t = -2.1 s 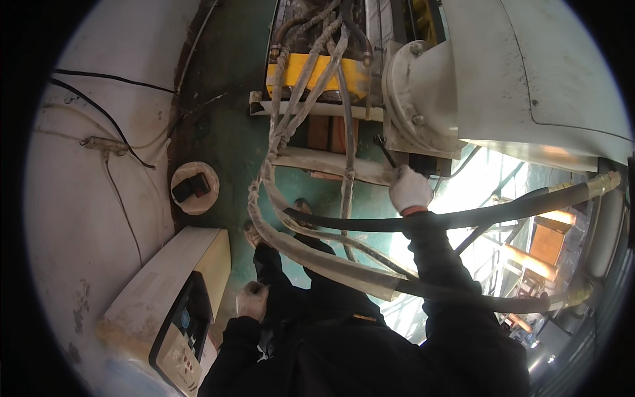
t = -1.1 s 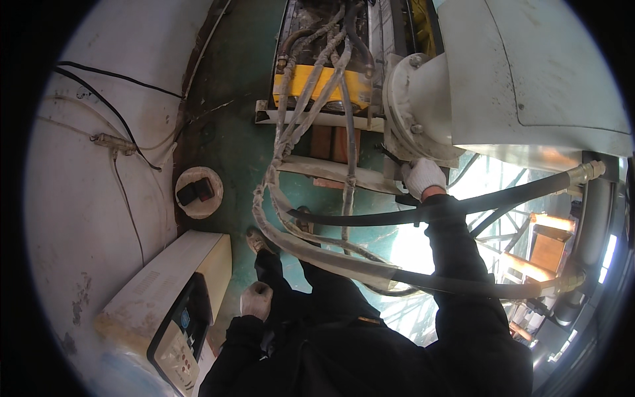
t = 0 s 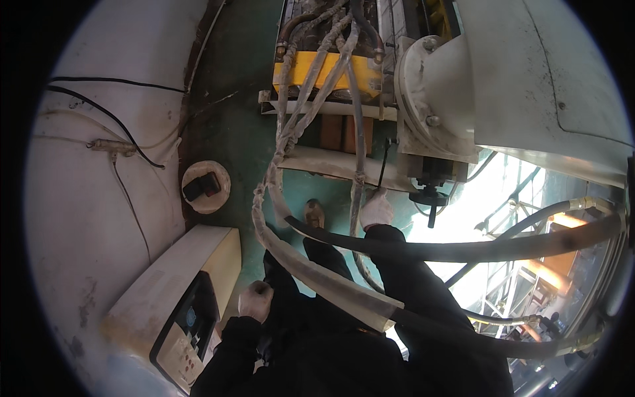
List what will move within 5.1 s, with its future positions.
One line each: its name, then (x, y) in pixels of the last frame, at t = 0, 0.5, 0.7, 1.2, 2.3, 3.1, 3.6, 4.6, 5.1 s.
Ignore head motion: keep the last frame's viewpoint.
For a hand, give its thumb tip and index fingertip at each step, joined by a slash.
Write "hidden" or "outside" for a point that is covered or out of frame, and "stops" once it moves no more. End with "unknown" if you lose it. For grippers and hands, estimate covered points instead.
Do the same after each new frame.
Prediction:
dark open-end wrench: (383, 169) (409, 163) (408, 155) (406, 150) (385, 169) (406, 154) (403, 157) (405, 170) (402, 154)
left hand: (269, 289)/(268, 288) (275, 284)/(274, 282) (275, 286)/(274, 285) (274, 287)/(270, 285) (272, 287)/(269, 288) (277, 286)/(275, 283) (275, 284)/(274, 282) (276, 279)/(274, 277) (273, 284)/(269, 281)
right hand: (372, 192)/(380, 194) (420, 172)/(424, 178) (419, 164)/(425, 169) (417, 155)/(428, 161) (375, 192)/(383, 193) (417, 163)/(423, 167) (411, 170)/(417, 173) (414, 186)/(416, 194) (413, 162)/(421, 168)

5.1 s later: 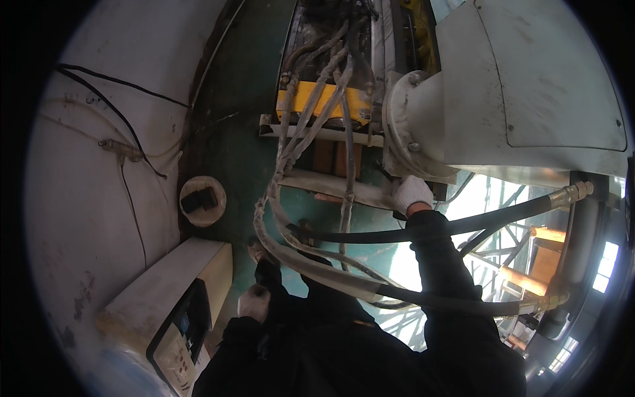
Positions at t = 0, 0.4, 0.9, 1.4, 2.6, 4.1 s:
dark open-end wrench: (387, 176) (386, 175) (375, 189) (419, 289) hidden hidden
left hand: (268, 292)/(264, 290) (267, 288)/(264, 286) (264, 289)/(260, 288) (261, 278)/(258, 273) (284, 304)/(281, 296) (469, 338)/(462, 334)
right hand: (396, 183)/(404, 189) (394, 188)/(400, 193) (372, 208)/(374, 214) (401, 309)/(402, 307) (475, 384)/(483, 380) (491, 334)/(489, 330)

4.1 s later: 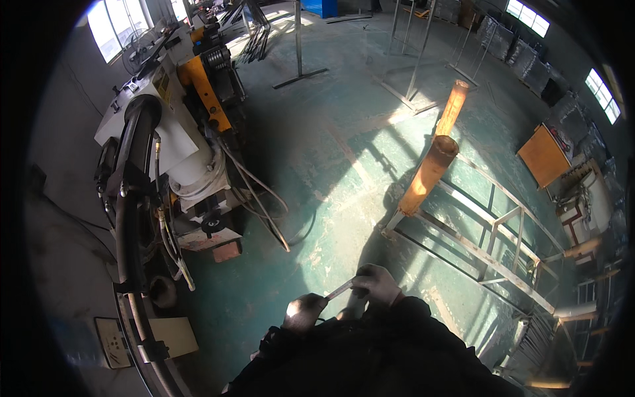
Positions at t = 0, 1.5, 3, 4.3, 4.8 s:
green and black tape measure: (339, 291) (292, 56) (224, 39) (225, 64) (233, 65)
left hand: (325, 303)/(322, 304) (274, 92)/(272, 94) (228, 46)/(227, 44) (230, 50)/(230, 50) (239, 54)/(239, 58)
right hand: (354, 282)/(354, 280) (305, 28)/(303, 28) (220, 31)/(218, 33) (224, 40)/(219, 39) (222, 40)/(218, 45)

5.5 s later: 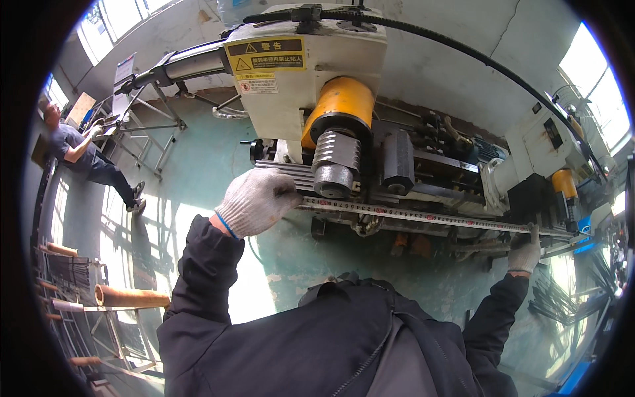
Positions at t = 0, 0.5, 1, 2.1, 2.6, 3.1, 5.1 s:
left hand: (295, 200)/(292, 194) (296, 195)/(295, 187) (300, 191)/(307, 183) (299, 195)/(294, 189) (300, 194)/(296, 186) (300, 194)/(295, 188) (293, 193)/(301, 179)
right hand: (520, 233)/(528, 222) (527, 227)/(525, 220) (520, 227)/(526, 220) (536, 222)/(528, 220) (536, 226)/(529, 220) (535, 226)/(529, 220) (516, 237)/(527, 223)

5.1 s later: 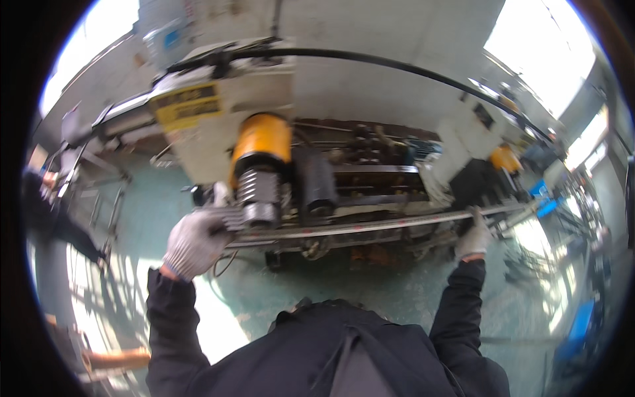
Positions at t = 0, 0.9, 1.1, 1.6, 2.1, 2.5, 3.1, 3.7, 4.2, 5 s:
green and black tape measure: (357, 227) (446, 216) (448, 216) (447, 215) (374, 233) (349, 228) (349, 218) (347, 213) (342, 207) (357, 249)
left hand: (229, 234)/(233, 220) (199, 243)/(198, 244) (199, 249)/(200, 250) (197, 240)/(195, 243) (217, 242)/(213, 239) (225, 241)/(222, 234) (227, 234)/(223, 226) (227, 232)/(224, 227) (230, 230)/(226, 226) (236, 264)/(231, 263)
right hand: (464, 223)/(472, 207) (522, 205)/(522, 202) (521, 205)/(520, 203) (522, 204)/(521, 202) (519, 207)/(518, 209) (520, 196)/(519, 193) (520, 196)/(516, 191) (516, 198)/(514, 193) (512, 198)/(515, 187) (523, 209)/(526, 203)

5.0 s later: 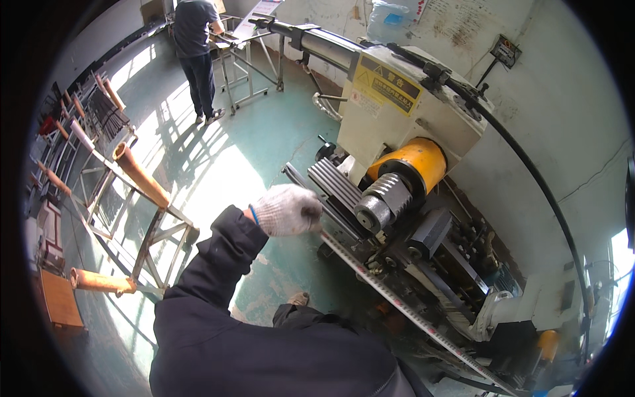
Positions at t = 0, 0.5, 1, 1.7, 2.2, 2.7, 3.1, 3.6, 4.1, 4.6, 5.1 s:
green and black tape measure: (399, 303) (357, 313) (240, 338) (475, 52) hidden hidden hidden hidden hidden hidden hidden
left hand: (317, 224)/(314, 219) (338, 305)/(335, 299) (217, 317)/(245, 312) (226, 311)/(232, 312) (237, 312)/(241, 314) (193, 326)/(199, 326) (153, 360)/(157, 361) (111, 359)/(115, 361) (82, 345)/(84, 346) unknown
right hand: (519, 395)/(525, 393) (374, 318)/(379, 311) (247, 345)/(225, 320) (444, 55)/(476, 44) (450, 78)/(455, 76) unknown

